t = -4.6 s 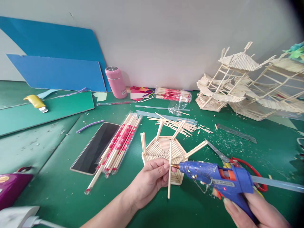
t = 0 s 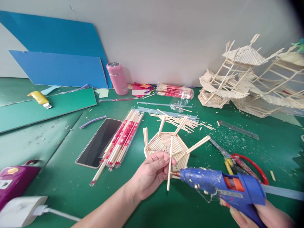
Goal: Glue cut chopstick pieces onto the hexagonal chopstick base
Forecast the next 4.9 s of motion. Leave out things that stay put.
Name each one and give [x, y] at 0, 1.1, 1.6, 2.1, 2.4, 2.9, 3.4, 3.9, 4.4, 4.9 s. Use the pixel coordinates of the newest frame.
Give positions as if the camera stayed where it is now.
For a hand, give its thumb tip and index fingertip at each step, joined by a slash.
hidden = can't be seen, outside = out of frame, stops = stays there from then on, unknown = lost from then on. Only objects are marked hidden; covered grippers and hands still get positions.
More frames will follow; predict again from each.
cut chopstick piece: [170, 164] [171, 166] [172, 169] [167, 161] [166, 158] [165, 157] [164, 157] [167, 158] stops
cut chopstick piece: hidden hidden hidden [180, 160] [180, 160] [185, 162] [190, 165] [172, 159] stops
left hand: [172, 158]/[175, 164] [173, 160]/[177, 168] [174, 163]/[177, 171] [168, 156]/[172, 162] [166, 153]/[170, 159] [166, 153]/[170, 159] [166, 152]/[169, 158] [170, 154]/[168, 166] [169, 155]/[168, 167] [170, 156]/[170, 167]

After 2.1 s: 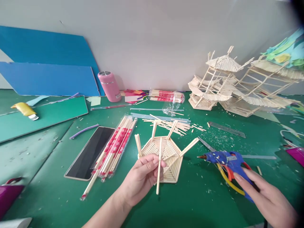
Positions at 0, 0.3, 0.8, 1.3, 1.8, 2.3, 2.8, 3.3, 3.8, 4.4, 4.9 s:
cut chopstick piece: [159, 166] [158, 163] [157, 162] [156, 162] [160, 163] [160, 164] [160, 165] [161, 165] [160, 165] [161, 165] [163, 161]
cut chopstick piece: [172, 163] [172, 163] [176, 165] [181, 168] [164, 164] [164, 165] [163, 165] [163, 165] [162, 165] [163, 166] [165, 161]
left hand: [160, 161]/[164, 166] [158, 158]/[162, 164] [158, 158]/[162, 164] [158, 157]/[161, 163] [163, 159]/[161, 171] [162, 160]/[162, 172] [162, 161]/[163, 172] [162, 162]/[163, 172] [162, 162]/[160, 174] [163, 162]/[162, 174] [162, 161]/[170, 171]
right hand: [237, 178]/[233, 168] [228, 173]/[228, 165] [169, 172]/[169, 175] [180, 172]/[181, 176] [166, 158]/[165, 167] [166, 158]/[167, 168] [165, 159]/[166, 167] [165, 160]/[166, 168] [165, 158]/[169, 170] [162, 157]/[167, 167] [165, 151]/[167, 158]

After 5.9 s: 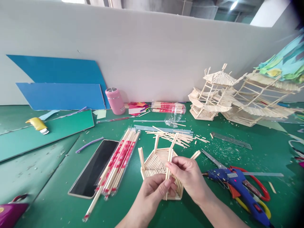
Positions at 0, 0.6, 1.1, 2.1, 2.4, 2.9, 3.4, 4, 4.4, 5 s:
cut chopstick piece: [168, 172] [169, 178] [170, 178] [172, 171] stops
cut chopstick piece: [170, 173] [171, 178] [172, 179] [173, 173] stops
left hand: [172, 179]/[178, 191] [170, 184]/[176, 197] [170, 185]/[175, 202] [168, 186]/[172, 181] [168, 185]/[172, 179] [168, 186]/[172, 178] [167, 186]/[172, 175] [166, 187]/[171, 175] stops
right hand: [167, 164]/[173, 176] [175, 159]/[167, 160] [176, 159]/[167, 166] [183, 159]/[177, 162] [183, 158]/[176, 159] [182, 159]/[176, 160] [181, 158]/[174, 159] stops

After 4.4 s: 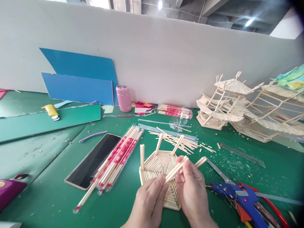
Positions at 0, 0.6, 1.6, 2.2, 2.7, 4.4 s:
cut chopstick piece: [172, 172] [173, 172] [167, 176] [170, 173] [169, 171] [163, 180]
cut chopstick piece: [174, 175] [174, 175] [168, 179] [172, 175] [170, 173] [166, 180]
left hand: [164, 188]/[170, 178] [164, 188]/[169, 180] [167, 191]/[168, 178] [163, 187]/[167, 183] [165, 185]/[166, 173] [165, 177]/[173, 186]
right hand: [184, 162]/[176, 163] [185, 161]/[176, 161] [180, 157]/[173, 158] [183, 157]/[177, 158] [177, 161]/[170, 160] [175, 177]/[175, 166]

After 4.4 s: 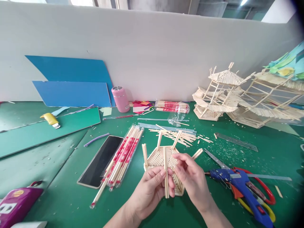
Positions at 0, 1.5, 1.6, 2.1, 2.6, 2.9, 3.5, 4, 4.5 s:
cut chopstick piece: [165, 173] [150, 165] [141, 164] [166, 169] [165, 174] [165, 175] [165, 175] [170, 179] [171, 177]
cut chopstick piece: [168, 173] [152, 165] [144, 164] [168, 169] [167, 174] [167, 175] [167, 176] [173, 179] [172, 177]
cut chopstick piece: hidden [177, 171] [177, 171] [177, 171] [175, 171] [174, 170] [171, 170] [177, 169] [170, 165]
left hand: [167, 171]/[174, 177] [152, 170]/[158, 171] [145, 173]/[150, 173] [170, 170]/[177, 173] [166, 174]/[174, 179] [167, 176]/[175, 181] [166, 174]/[173, 178] [172, 179]/[179, 184] [175, 179]/[183, 186]
right hand: [175, 169]/[175, 160] [235, 198]/[234, 195] [222, 203]/[217, 188] [227, 189]/[226, 186] [175, 174]/[168, 173] [174, 171]/[170, 174] [181, 178]/[176, 170] [187, 191]/[180, 177] [175, 178]/[176, 188]

